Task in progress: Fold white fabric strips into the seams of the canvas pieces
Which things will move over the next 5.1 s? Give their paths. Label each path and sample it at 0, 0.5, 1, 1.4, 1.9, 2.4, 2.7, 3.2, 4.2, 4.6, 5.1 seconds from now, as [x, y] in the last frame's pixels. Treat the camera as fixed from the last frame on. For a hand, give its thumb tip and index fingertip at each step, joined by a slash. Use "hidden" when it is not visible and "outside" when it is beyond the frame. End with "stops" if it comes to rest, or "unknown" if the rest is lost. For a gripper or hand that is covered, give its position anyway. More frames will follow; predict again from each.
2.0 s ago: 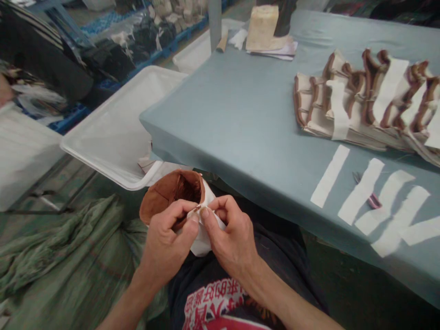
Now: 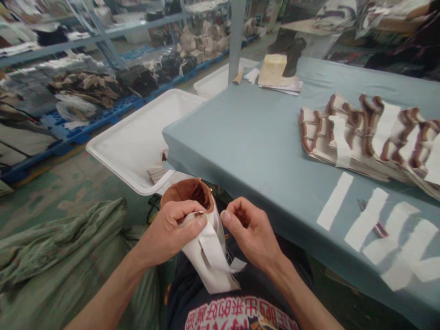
cream canvas pouch with brown lining: [199, 238] [200, 241] [200, 233] [200, 234] [202, 232] [206, 232] [209, 236] [208, 237] [212, 240] [213, 230] [205, 225]
white fabric strip: [215, 252] [213, 271] [217, 253] [213, 258] [209, 259] [208, 263] [217, 270] [210, 267] [214, 247] [208, 217] [213, 217]
left hand: [206, 218]/[206, 230] [207, 227]/[196, 247] [199, 214]/[197, 230] [198, 219]/[205, 225] [194, 230]/[210, 227] [193, 227]/[206, 221] [204, 223]/[190, 238] [215, 230]/[189, 241] [206, 217]/[182, 230] [198, 209]/[177, 229] [200, 199]/[186, 221]
right hand: [218, 213]/[227, 224] [199, 250]/[193, 213] [191, 228]/[210, 218] [198, 227]/[226, 227] [206, 226]/[218, 234] [213, 236]/[226, 237] [229, 233]/[227, 242] [218, 228]/[219, 241] [201, 199]/[214, 216] [217, 185]/[211, 201] [219, 207]/[226, 222]

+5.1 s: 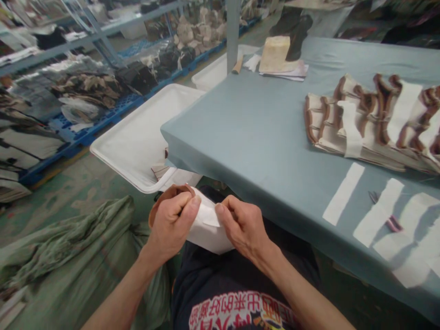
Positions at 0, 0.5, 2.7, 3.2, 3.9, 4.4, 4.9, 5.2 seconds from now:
cream canvas pouch with brown lining: [315, 119] [315, 119] [315, 119] [314, 111] [305, 111] [287, 116] [233, 119] [229, 149]
left hand: [194, 198]/[181, 221] [192, 193]/[187, 215] [311, 136]/[298, 138] [319, 113]/[313, 117] [308, 114]/[307, 117] [290, 121]/[288, 125] [220, 117]/[217, 124] [210, 152]/[208, 152]
right hand: [215, 205]/[223, 220] [216, 219]/[231, 234] unknown

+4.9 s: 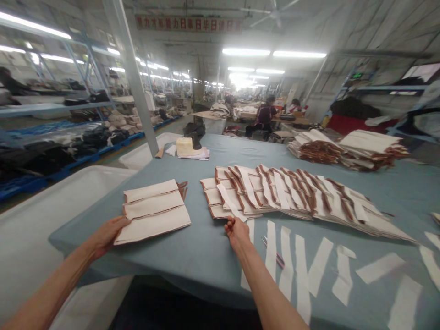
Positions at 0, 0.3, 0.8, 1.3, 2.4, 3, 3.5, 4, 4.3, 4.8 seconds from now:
cream canvas pouch with brown lining: [155, 211] [143, 251] [117, 282] outside outside outside outside outside outside outside
left hand: [140, 213]/[137, 221] [120, 266]/[120, 264] outside outside outside outside outside outside outside outside
right hand: [231, 210]/[231, 212] [186, 273]/[195, 257] [170, 294]/[154, 295] outside outside outside outside outside outside outside

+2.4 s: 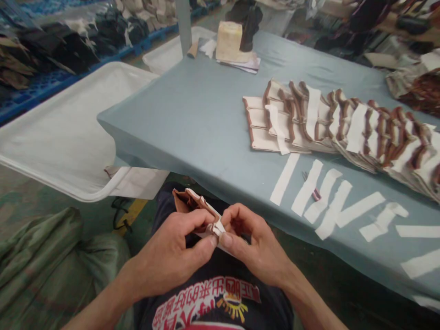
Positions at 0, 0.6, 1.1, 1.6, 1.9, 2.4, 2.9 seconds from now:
cream canvas pouch with brown lining: [205, 218] [208, 218] [203, 223] [205, 228] [203, 224] [201, 229] [195, 234]
left hand: [212, 236]/[218, 244] [221, 227]/[220, 238] [200, 226]/[203, 239] [191, 231]/[190, 247] [193, 223]/[189, 241] [185, 210]/[194, 221] [199, 228]/[193, 247]
right hand: [216, 233]/[223, 234] [226, 220]/[227, 232] [210, 232]/[210, 241] [198, 239]/[201, 248] [196, 234]/[200, 239] [201, 232]/[205, 244] [203, 246]/[212, 260]

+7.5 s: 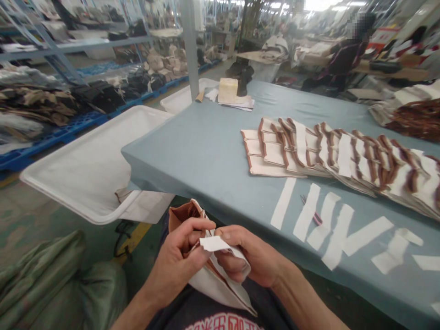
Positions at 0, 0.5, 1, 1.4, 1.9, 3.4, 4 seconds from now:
cream canvas pouch with brown lining: [206, 261] [202, 252] [193, 245] stops
white fabric strip: [227, 247] [210, 232] [206, 226] [200, 242] [198, 245] [195, 244] [196, 249]
left hand: [212, 244]/[211, 233] [211, 233]/[204, 242] [193, 238]/[187, 234] [186, 243]/[189, 257] [185, 243]/[197, 251] [186, 245]/[188, 255] [186, 247]/[191, 260]
right hand: [218, 237]/[225, 253] [205, 228]/[209, 233] [207, 219]/[208, 230] [198, 232]/[201, 245] [194, 238]/[200, 249] [193, 237]/[197, 246] [193, 244]/[201, 252]

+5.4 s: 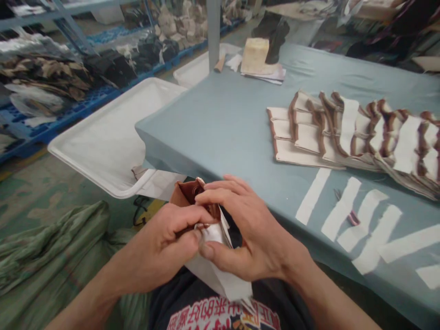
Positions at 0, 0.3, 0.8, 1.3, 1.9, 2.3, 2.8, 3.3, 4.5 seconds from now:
cream canvas pouch with brown lining: [210, 243] [203, 236] [203, 234] [211, 243] [210, 236] [207, 237] [200, 251] [220, 258] [220, 254]
white fabric strip: [213, 238] [210, 262] [207, 267] [215, 274] [222, 287] [213, 292] [182, 306] [172, 291] [187, 268]
left hand: [198, 231]/[213, 243] [194, 227]/[200, 233] [187, 226]/[201, 228] [197, 233]/[214, 232] [214, 238]/[195, 253] [204, 246]/[185, 262] [177, 247]/[146, 267] [216, 244]/[209, 223] [207, 208]/[207, 217]
right hand: [202, 240]/[200, 216] [203, 226]/[212, 230] [204, 230]/[211, 234] [210, 229]/[214, 235] [221, 237]/[222, 250] [213, 248]/[215, 251] [222, 229]/[227, 232] [226, 227]/[246, 234] [223, 213]/[230, 219]

